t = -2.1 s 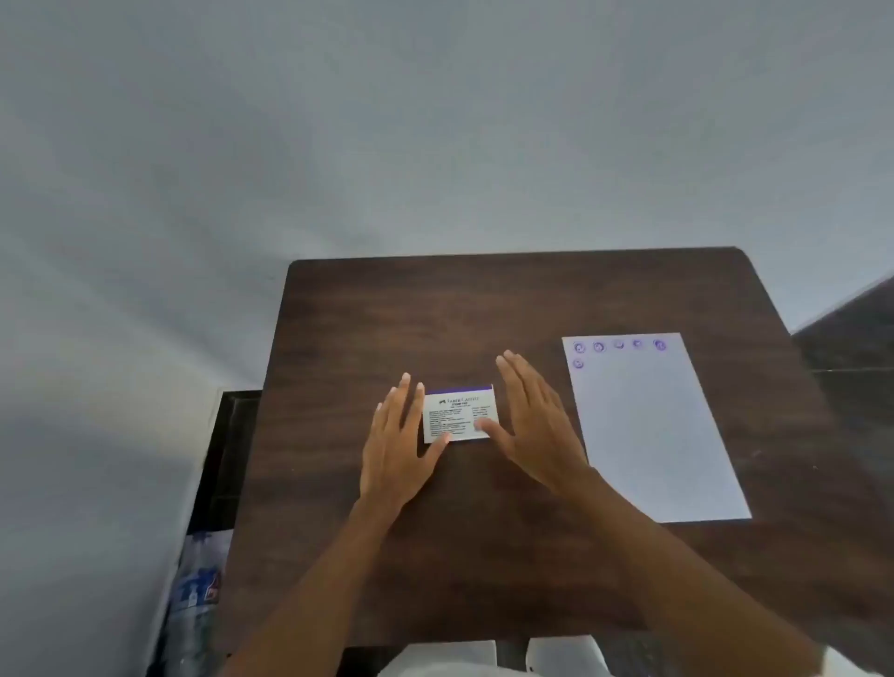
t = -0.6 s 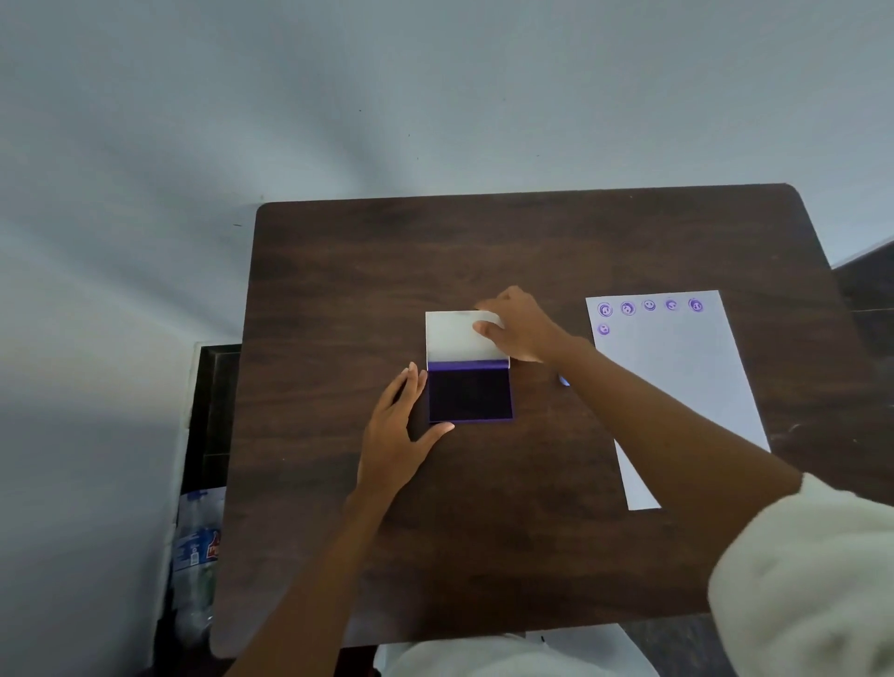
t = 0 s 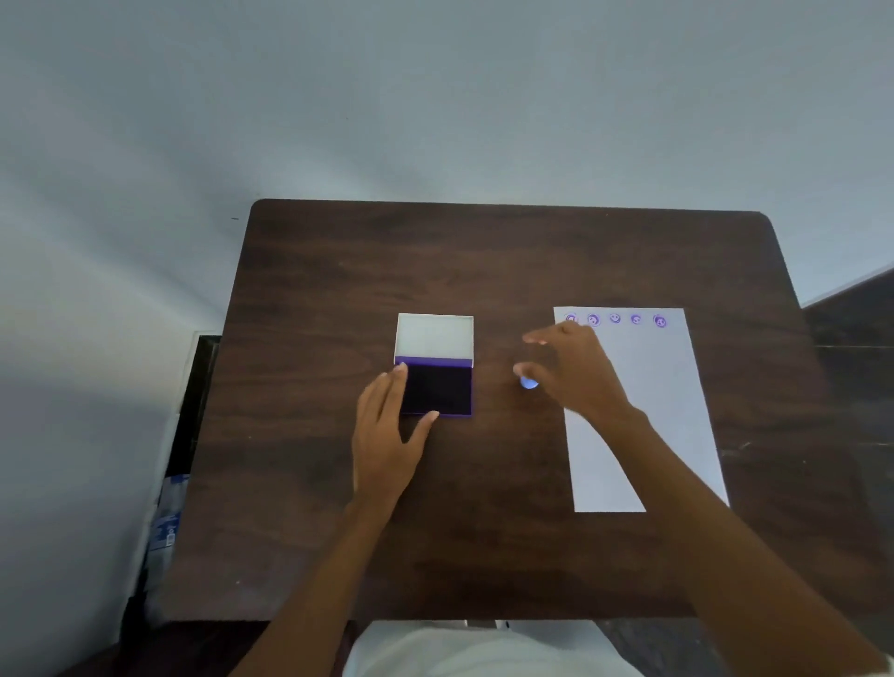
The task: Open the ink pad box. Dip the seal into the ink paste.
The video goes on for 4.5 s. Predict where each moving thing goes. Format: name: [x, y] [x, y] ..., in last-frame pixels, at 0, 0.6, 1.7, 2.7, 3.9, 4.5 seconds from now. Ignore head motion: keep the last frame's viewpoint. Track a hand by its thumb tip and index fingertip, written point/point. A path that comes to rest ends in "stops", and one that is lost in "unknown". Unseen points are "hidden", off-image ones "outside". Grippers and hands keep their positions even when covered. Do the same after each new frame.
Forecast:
small blue seal stamp: [528, 381] [553, 387] [538, 362] [454, 403] [441, 407] [421, 403]
round blue seal cap: hidden [536, 394] [525, 378] stops
left hand: [433, 414]/[398, 366] [532, 392]/[515, 385] [474, 389]/[462, 370] [457, 408]/[384, 358] [442, 402]/[379, 362] [437, 406]/[385, 366]
right hand: [518, 364]/[529, 342] [556, 388]/[553, 381] [538, 361]/[533, 351] [464, 428]/[452, 402] [454, 436]/[437, 404] [421, 417]/[415, 390]

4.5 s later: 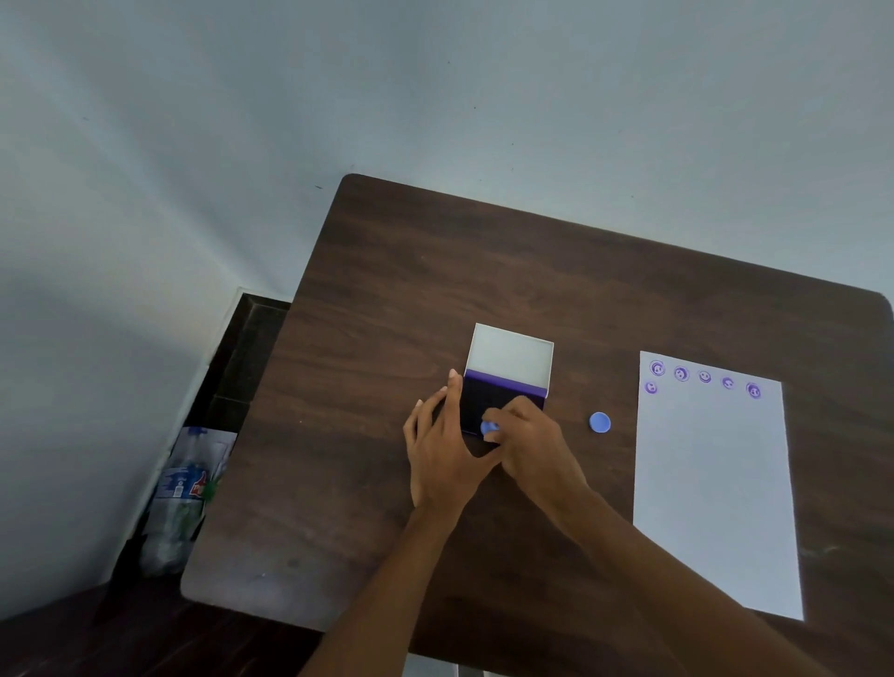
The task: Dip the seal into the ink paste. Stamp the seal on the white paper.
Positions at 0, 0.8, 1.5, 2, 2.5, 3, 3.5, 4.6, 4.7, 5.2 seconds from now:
small blue seal stamp: [489, 427] [487, 429] [485, 428] [672, 419] [680, 392] [673, 390] stops
left hand: [504, 433]/[454, 377] [501, 440]/[456, 382] [498, 440]/[454, 381] [582, 496]/[568, 446] [652, 505]/[642, 467] stops
right hand: [484, 441]/[482, 410] [480, 434]/[477, 412] [491, 454]/[483, 421] [670, 418]/[667, 410] [681, 402]/[686, 387] [671, 405]/[677, 385] [673, 417]/[672, 388] [683, 423]/[671, 394] [683, 420]/[670, 388] [679, 396]/[669, 379]

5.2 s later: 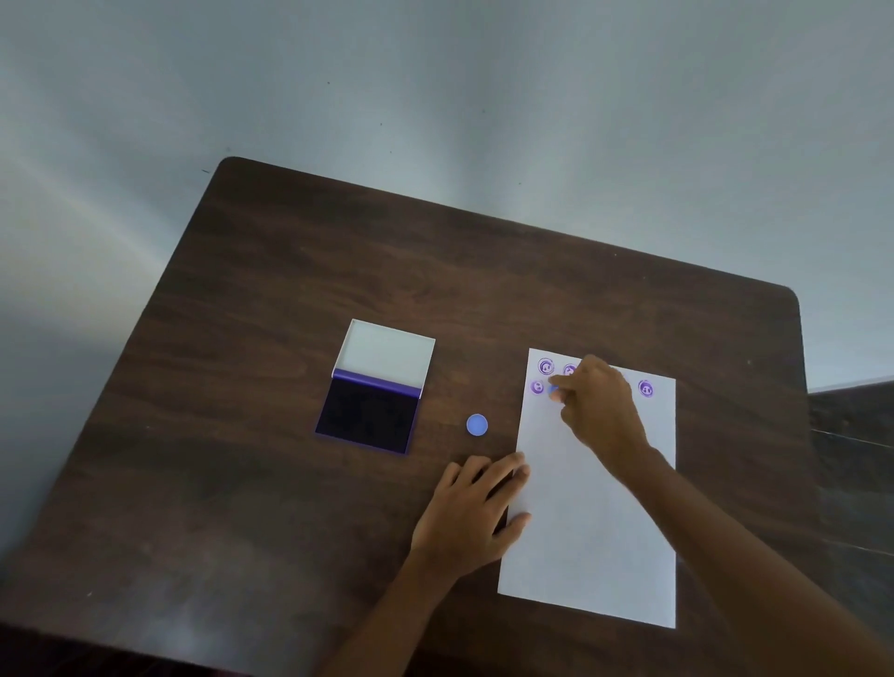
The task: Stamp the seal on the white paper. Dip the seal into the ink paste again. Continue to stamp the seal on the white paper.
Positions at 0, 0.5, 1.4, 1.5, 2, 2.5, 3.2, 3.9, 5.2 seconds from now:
small blue seal stamp: [553, 388] [556, 392] [634, 380] [635, 396] [421, 434] [373, 423] [373, 422] [581, 399] [557, 391]
left hand: [528, 513]/[525, 471] [529, 515]/[525, 474] [527, 512]/[526, 471] [525, 512]/[527, 473] [326, 465]/[327, 440] [318, 437]/[305, 403] [333, 447]/[321, 399] [524, 527]/[526, 480] [524, 530]/[524, 480]
right hand: [564, 396]/[556, 378] [547, 389]/[567, 382] [648, 379]/[642, 367] [652, 396]/[642, 387] [430, 429]/[429, 420] [373, 431]/[373, 417] [367, 426]/[374, 408] [583, 400]/[586, 393] [563, 394]/[562, 383]

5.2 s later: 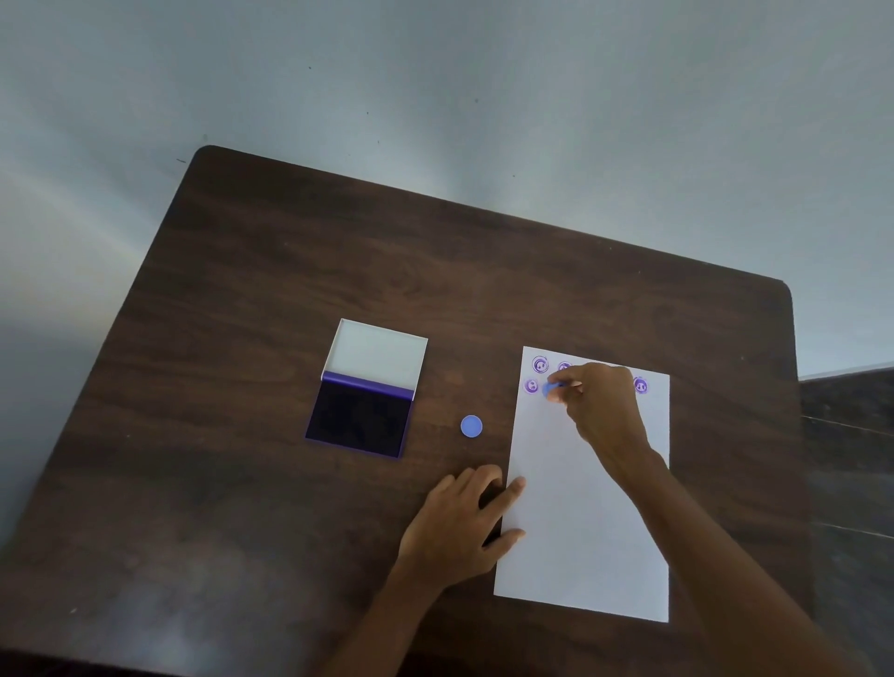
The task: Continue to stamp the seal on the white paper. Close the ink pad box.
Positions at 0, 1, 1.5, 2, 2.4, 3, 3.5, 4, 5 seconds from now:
small blue seal stamp: [552, 389] [550, 387] [659, 393] [560, 468] [478, 447] [478, 425] [472, 425] stops
left hand: [519, 531]/[518, 481] [521, 531]/[520, 481] [520, 530]/[520, 482] [365, 556]/[379, 514] [305, 550]/[315, 528] [311, 434]/[319, 405] [313, 386]/[319, 361] [319, 353]/[319, 333] [306, 358]/[319, 342]
right hand: [557, 393]/[557, 381] [540, 390]/[552, 384] [663, 394]/[665, 381] [566, 478]/[569, 463] [476, 439]/[479, 440] [477, 422]/[477, 424] [469, 428]/[473, 431] [467, 433]/[483, 403] [402, 401]/[422, 354]

